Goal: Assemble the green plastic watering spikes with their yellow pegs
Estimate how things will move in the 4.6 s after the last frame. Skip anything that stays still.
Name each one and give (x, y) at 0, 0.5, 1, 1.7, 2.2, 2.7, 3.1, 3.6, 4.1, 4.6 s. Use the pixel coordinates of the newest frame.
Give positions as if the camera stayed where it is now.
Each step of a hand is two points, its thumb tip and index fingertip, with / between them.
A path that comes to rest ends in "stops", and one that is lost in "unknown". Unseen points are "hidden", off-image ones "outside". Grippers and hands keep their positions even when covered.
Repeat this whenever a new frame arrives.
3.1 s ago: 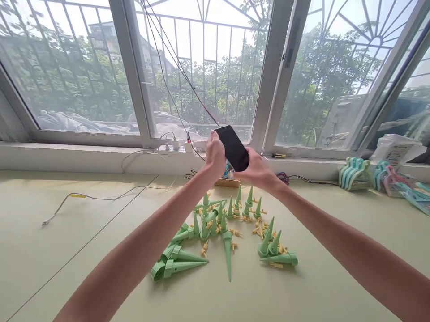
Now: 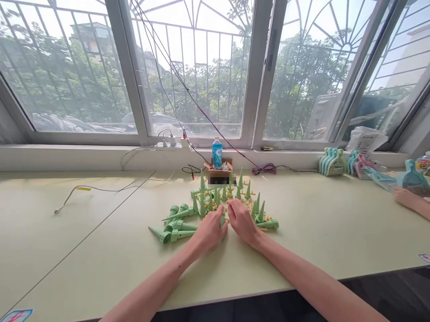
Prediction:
green plastic watering spike: (222, 221) (223, 215) stops
small yellow peg: (227, 213) (227, 210) (228, 211) (228, 211) (229, 202) (227, 206) (225, 205) (225, 207) stops
left hand: (225, 223)/(226, 212) (228, 218)/(226, 208) (228, 214)/(226, 203) (229, 216)/(225, 204) (225, 213)/(222, 205) (227, 214)/(223, 206) (226, 212)/(222, 203) (225, 213)/(223, 203) stops

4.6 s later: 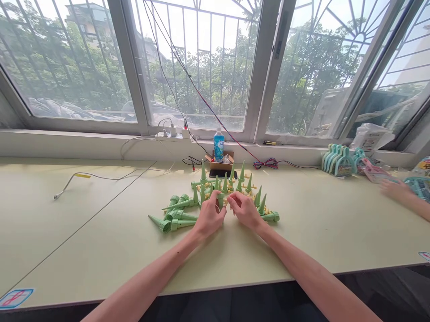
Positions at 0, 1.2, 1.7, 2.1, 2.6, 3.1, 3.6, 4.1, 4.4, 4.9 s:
right hand: (228, 198)/(229, 204) (228, 198)/(230, 204) (230, 196)/(233, 210) (228, 199)/(231, 207) (228, 200)/(231, 204) (229, 198)/(231, 207) (229, 201)/(232, 206) (231, 199)/(236, 210) stops

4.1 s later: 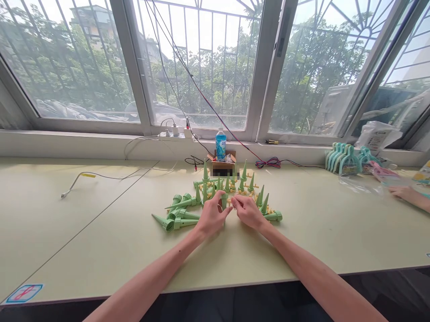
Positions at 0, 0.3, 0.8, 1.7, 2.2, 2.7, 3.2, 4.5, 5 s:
green plastic watering spike: (224, 203) (225, 203) (225, 204) (226, 216) hidden hidden hidden (226, 221) (226, 221)
small yellow peg: (230, 200) (230, 200) (231, 201) hidden hidden hidden hidden (233, 212) (233, 212)
green plastic watering spike: (184, 204) (184, 204) (184, 204) (184, 204) (184, 204) (184, 204) (184, 204) (187, 201) (203, 194)
left hand: (231, 207)/(228, 196) (232, 207)/(228, 196) (232, 208)/(230, 197) (233, 217)/(230, 210) (238, 218)/(234, 228) (236, 221)/(236, 229) (242, 217)/(232, 228) (186, 204)/(185, 209) (199, 198)/(203, 184)
right hand: (233, 198)/(238, 209) (232, 198)/(239, 209) (233, 196)/(240, 209) (232, 200)/(234, 205) (235, 199)/(229, 197) (233, 210)/(223, 200) (235, 209)/(229, 208) (235, 204)/(228, 201) (232, 199)/(226, 194)

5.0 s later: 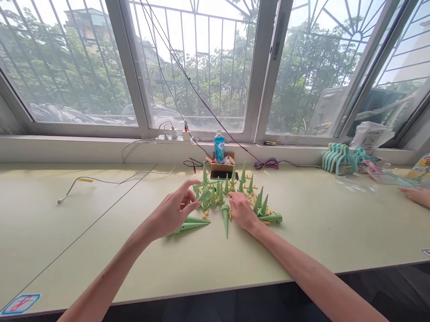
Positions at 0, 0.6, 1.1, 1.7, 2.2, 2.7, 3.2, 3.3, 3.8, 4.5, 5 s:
green plastic watering spike: (204, 197) (226, 204) (228, 206) (228, 206) (227, 206) (226, 208) (226, 206) stops
left hand: (199, 201)/(203, 187) (229, 211)/(229, 200) (231, 212)/(231, 201) (230, 212)/(231, 200) (231, 212)/(230, 201) (229, 207)/(226, 198) (230, 206)/(226, 199) (230, 206)/(226, 199) (229, 205)/(224, 199) (227, 206)/(224, 199) (229, 210)/(228, 202)
right hand: (232, 201)/(226, 196) (236, 204)/(228, 202) (241, 207)/(235, 202) (241, 208)/(231, 204) (240, 206)/(233, 208) (236, 196)/(232, 197) (235, 198)/(233, 199) (234, 198)/(233, 199) (234, 198)/(232, 199) (231, 200)/(231, 205) (232, 199)/(238, 211)

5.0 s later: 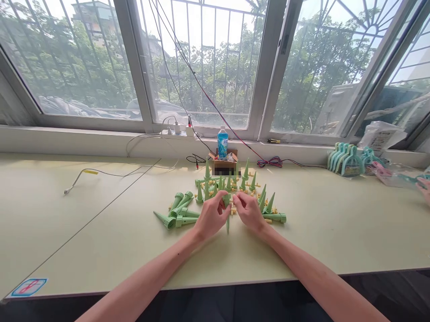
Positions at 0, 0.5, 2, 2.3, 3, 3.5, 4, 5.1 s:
green plastic watering spike: (227, 200) (232, 197) (232, 199) (235, 205) (234, 200) (229, 198) (232, 202) (233, 203)
left hand: (230, 206)/(230, 198) (225, 192)/(225, 202) (230, 195)/(230, 217) (231, 196)/(231, 215) (229, 193)/(229, 205) (225, 192)/(236, 216) (234, 202)/(230, 208) (232, 196)/(233, 215)
right hand: (234, 196)/(239, 207) (241, 192)/(243, 202) (239, 194)/(240, 202) (237, 196)/(239, 205) (241, 191)/(243, 202) (238, 195)/(239, 203) stops

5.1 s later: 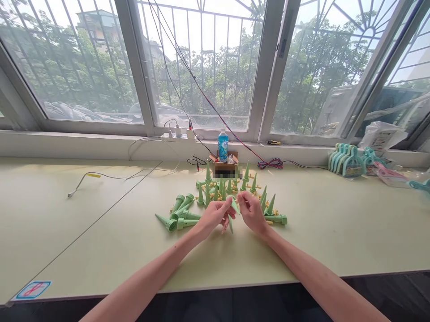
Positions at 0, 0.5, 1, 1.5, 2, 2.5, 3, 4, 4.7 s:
left hand: (233, 198)/(234, 218) (236, 208)/(233, 211) (236, 208)/(239, 205) (232, 197)/(233, 215) (236, 207)/(228, 215) (234, 207)/(238, 207) (234, 199)/(236, 216) (237, 206)/(231, 202) (232, 200)/(233, 212)

